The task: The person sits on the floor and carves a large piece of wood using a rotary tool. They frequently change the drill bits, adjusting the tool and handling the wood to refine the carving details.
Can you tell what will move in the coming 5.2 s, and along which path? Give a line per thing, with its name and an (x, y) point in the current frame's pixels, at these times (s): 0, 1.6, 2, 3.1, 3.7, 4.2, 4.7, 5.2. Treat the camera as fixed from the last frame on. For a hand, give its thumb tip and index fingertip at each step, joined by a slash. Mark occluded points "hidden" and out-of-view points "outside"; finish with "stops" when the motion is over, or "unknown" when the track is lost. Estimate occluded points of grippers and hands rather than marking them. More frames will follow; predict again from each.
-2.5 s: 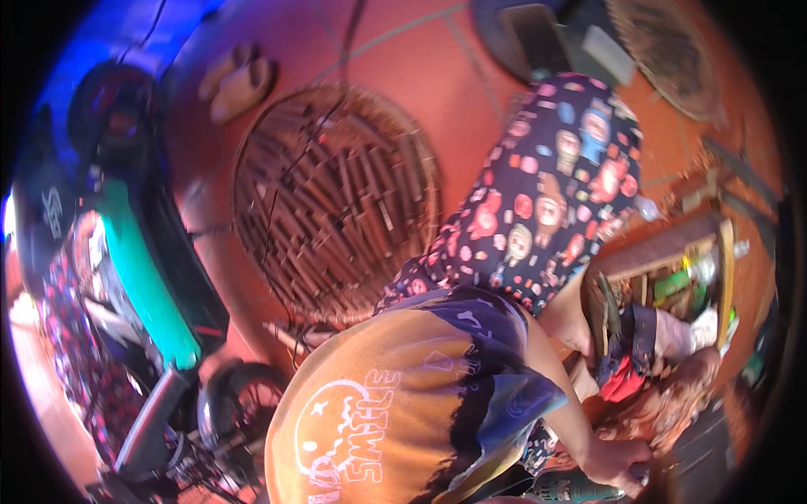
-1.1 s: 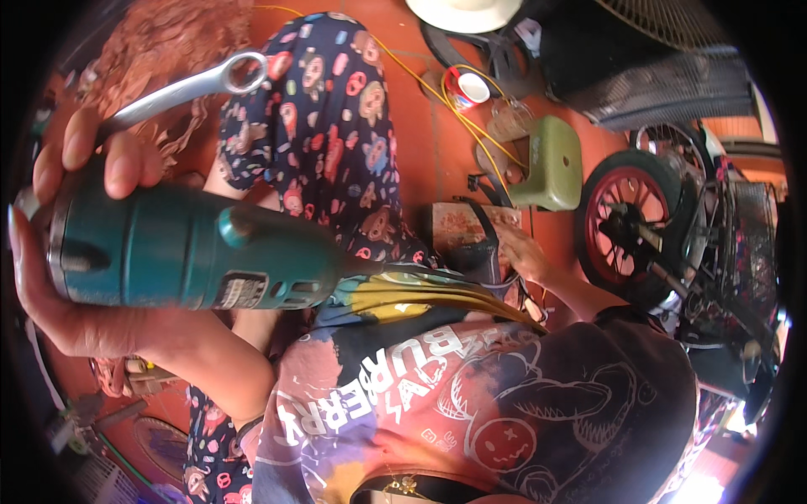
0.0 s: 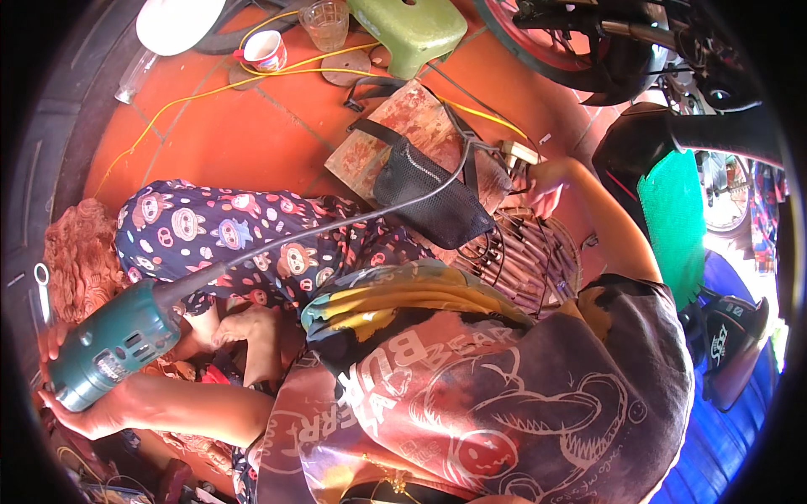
teal rotary tool: (111, 345) (82, 392) (127, 414) (235, 434) (236, 412) (246, 433) (247, 390) (230, 372)
silver combination wrench: (44, 296) hidden (66, 404) (202, 442) (191, 388) (156, 389) (148, 343) (154, 375)
short metal carving bit: hidden hidden hidden (178, 455) (180, 428) (217, 449) (183, 374) (180, 352)
white power socket with yellow cable: (520, 154) (515, 143) (500, 191) hidden hidden hidden hidden hidden
right hand: (524, 197)/(532, 202) (511, 129)/(498, 125) (505, 112)/(480, 102) (150, 364)/(177, 371) (175, 354)/(181, 346) (159, 381)/(169, 378) (178, 360)/(181, 355) (178, 390)/(198, 376)

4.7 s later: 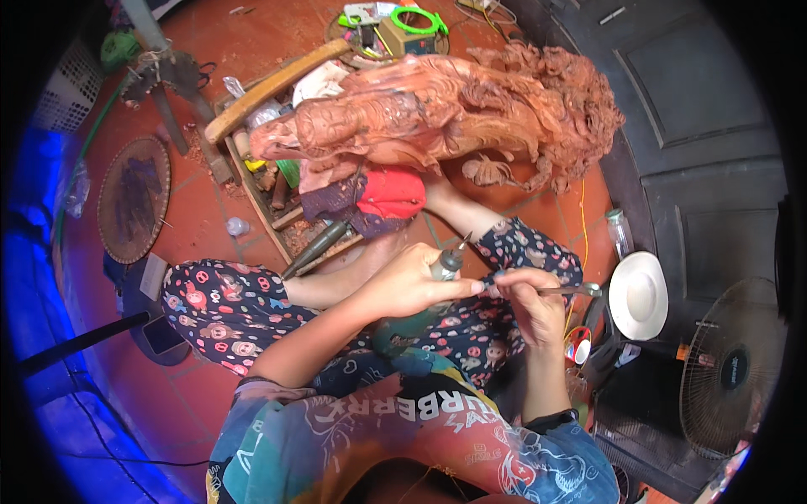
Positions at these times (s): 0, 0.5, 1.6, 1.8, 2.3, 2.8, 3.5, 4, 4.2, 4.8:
teal rotary tool: (414, 309) (445, 305) (420, 303) (427, 307) (421, 306) (407, 302) (424, 289) (430, 281) (431, 282) (449, 284)
silver combination wrench: (552, 290) (497, 210) (592, 289) (518, 267) (497, 254) (502, 288) (485, 278) (486, 272) stops
short metal carving bit: (467, 238) (494, 265) (470, 247) (481, 254) (465, 243) (449, 232) (461, 234) (465, 231) (467, 230) (463, 236)
left hand: (470, 292)/(445, 298) (486, 309)/(466, 307) (480, 307)/(445, 304) (478, 306)/(457, 299) (458, 296)/(442, 297) (450, 277)/(437, 288) (453, 268)/(440, 272) (455, 265)/(445, 267) (456, 263)/(443, 266) (468, 278)/(455, 276)
right hand: (511, 289)/(499, 276) (474, 240)/(452, 251) (588, 279)/(551, 288) (481, 270)/(475, 261) (448, 262)/(471, 268) (513, 290)/(492, 268) (500, 294)/(497, 280) (503, 291)/(500, 277) (500, 288)/(501, 273) (499, 281)/(492, 274)

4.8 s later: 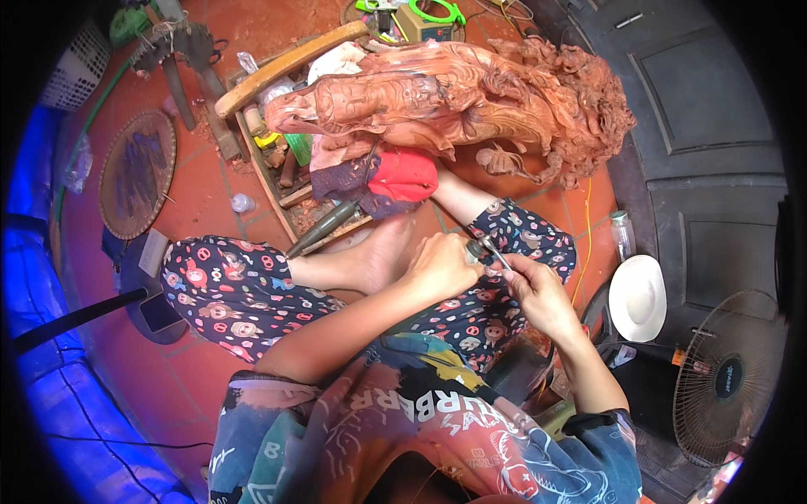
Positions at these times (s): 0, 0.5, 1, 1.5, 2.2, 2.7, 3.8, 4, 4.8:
teal rotary tool: (456, 271) (421, 288) (457, 327) (445, 320) (427, 291) (391, 270) (418, 291) stops
silver combination wrench: (501, 260) (483, 251) (516, 279) (562, 137) (519, 303) hidden (433, 254) stops
short metal carving bit: (474, 224) (470, 229) hidden hidden (475, 241) hidden (381, 213) (358, 202) hidden
left hand: (477, 266)/(463, 263) (456, 267)/(447, 271) (478, 355)/(468, 352) (473, 339)/(463, 333) (471, 290)/(463, 294) (425, 248)/(415, 254) (378, 207)/(382, 209) (346, 191)/(350, 193) (198, 32)/(196, 33)
right hand: (509, 270)/(501, 264) (490, 259)/(491, 255) (523, 290)/(508, 280) (601, 132)/(600, 108) (517, 283)/(518, 276) (492, 253)/(482, 254) (416, 315)/(401, 290) (411, 318)/(399, 295) (417, 308)/(403, 289)

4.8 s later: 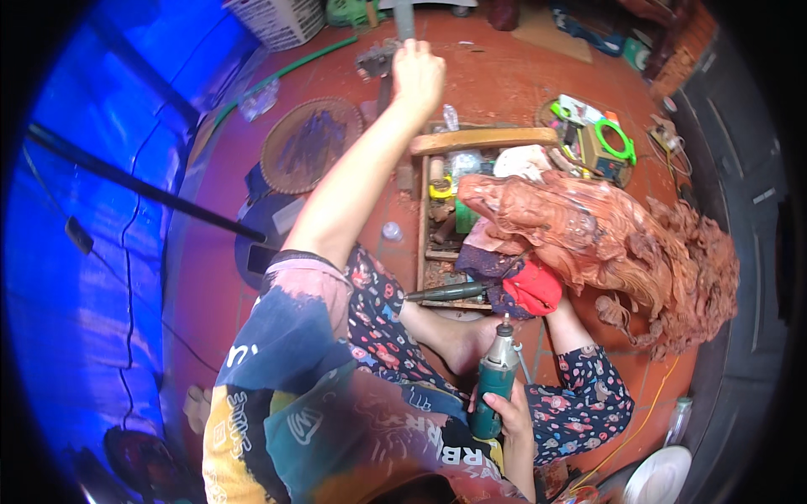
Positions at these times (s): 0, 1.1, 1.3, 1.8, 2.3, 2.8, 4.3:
teal rotary tool: (494, 384) (477, 384) (478, 391) (482, 402) (483, 404) (485, 403) (509, 351)
long thin carving bit: hidden (347, 153) (440, 260) (479, 324) (482, 327) (485, 330) (534, 276)
left hand: (430, 70)/(426, 69) (348, 154)/(345, 150) (433, 245)/(435, 241) (478, 320)/(477, 320) (481, 328)/(480, 325) (480, 320)/(485, 317) (524, 340)/(532, 330)
right hand: (487, 397)/(484, 377) (463, 408)/(467, 378) (464, 417)/(467, 383) (470, 429)/(470, 396) (472, 428)/(473, 399) (473, 427)/(473, 396) (479, 376)/(512, 350)

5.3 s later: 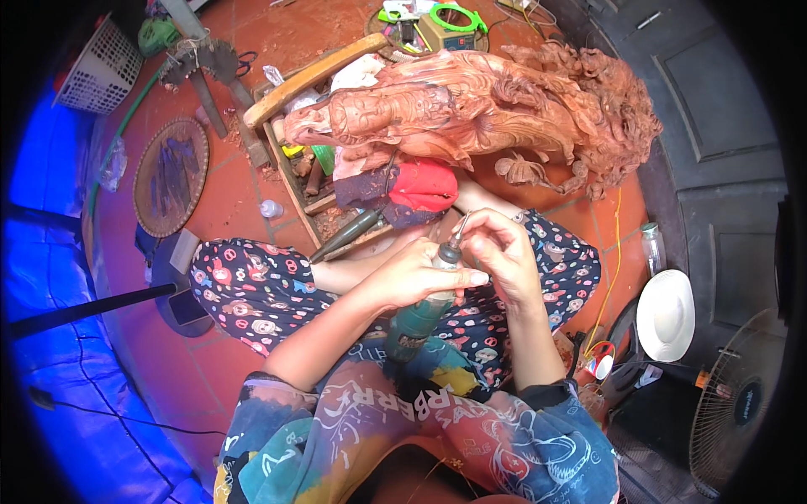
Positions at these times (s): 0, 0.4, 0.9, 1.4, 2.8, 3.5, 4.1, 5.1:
silver combination wrench: hidden hidden (480, 251) (502, 257) (516, 226) (506, 251) (507, 264) (510, 273)
long thin carving bit: (463, 223) (466, 217) (458, 217) (476, 233) (482, 242) (482, 235) (474, 225) (491, 230)
left hand: (480, 280)/(471, 287) (481, 277)/(464, 283) (477, 273)/(459, 283) (488, 295)/(467, 306) (490, 293)/(479, 300) (489, 283)/(476, 292) (482, 280)/(473, 287) (490, 279)/(479, 283)
right hand: (467, 240)/(461, 230) (468, 266)/(473, 260) (481, 254)/(466, 251) (504, 261)/(494, 247) (482, 255)/(471, 251) (508, 240)/(484, 234) (514, 279)/(514, 264) (519, 286)/(520, 264)

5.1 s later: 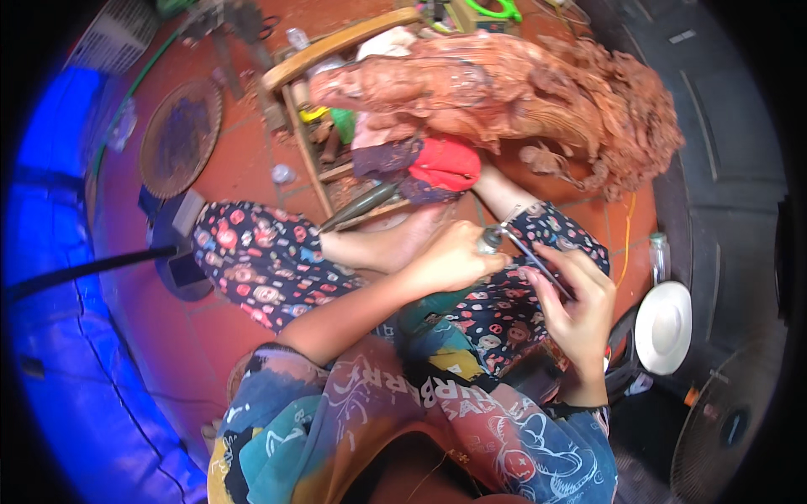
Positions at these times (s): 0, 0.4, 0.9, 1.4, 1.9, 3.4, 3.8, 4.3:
teal rotary tool: (451, 283) (452, 309) (466, 315) (473, 321) (501, 346) (488, 307) (454, 282) (398, 269)
silver combination wrench: (536, 262) (554, 338) (536, 293) (554, 313) (578, 363) (562, 310) (513, 272) (583, 313)
long thin carving bit: (514, 217) hidden hidden hidden hidden hidden (500, 193) (341, 149)
left hand: (508, 266)/(495, 270) (520, 313)/(507, 313) (526, 302)/(517, 293) (532, 314)/(520, 306) (536, 351)/(526, 347) (538, 307)/(520, 299) (496, 273)/(482, 262) (385, 209)/(371, 217)
right hand: (540, 276)/(544, 255) (549, 342)/(534, 291) (524, 300)/(535, 274) (538, 324)/(545, 285) (575, 370)/(564, 340) (559, 304)/(563, 295) (498, 321)/(508, 303) (581, 316)/(576, 311)

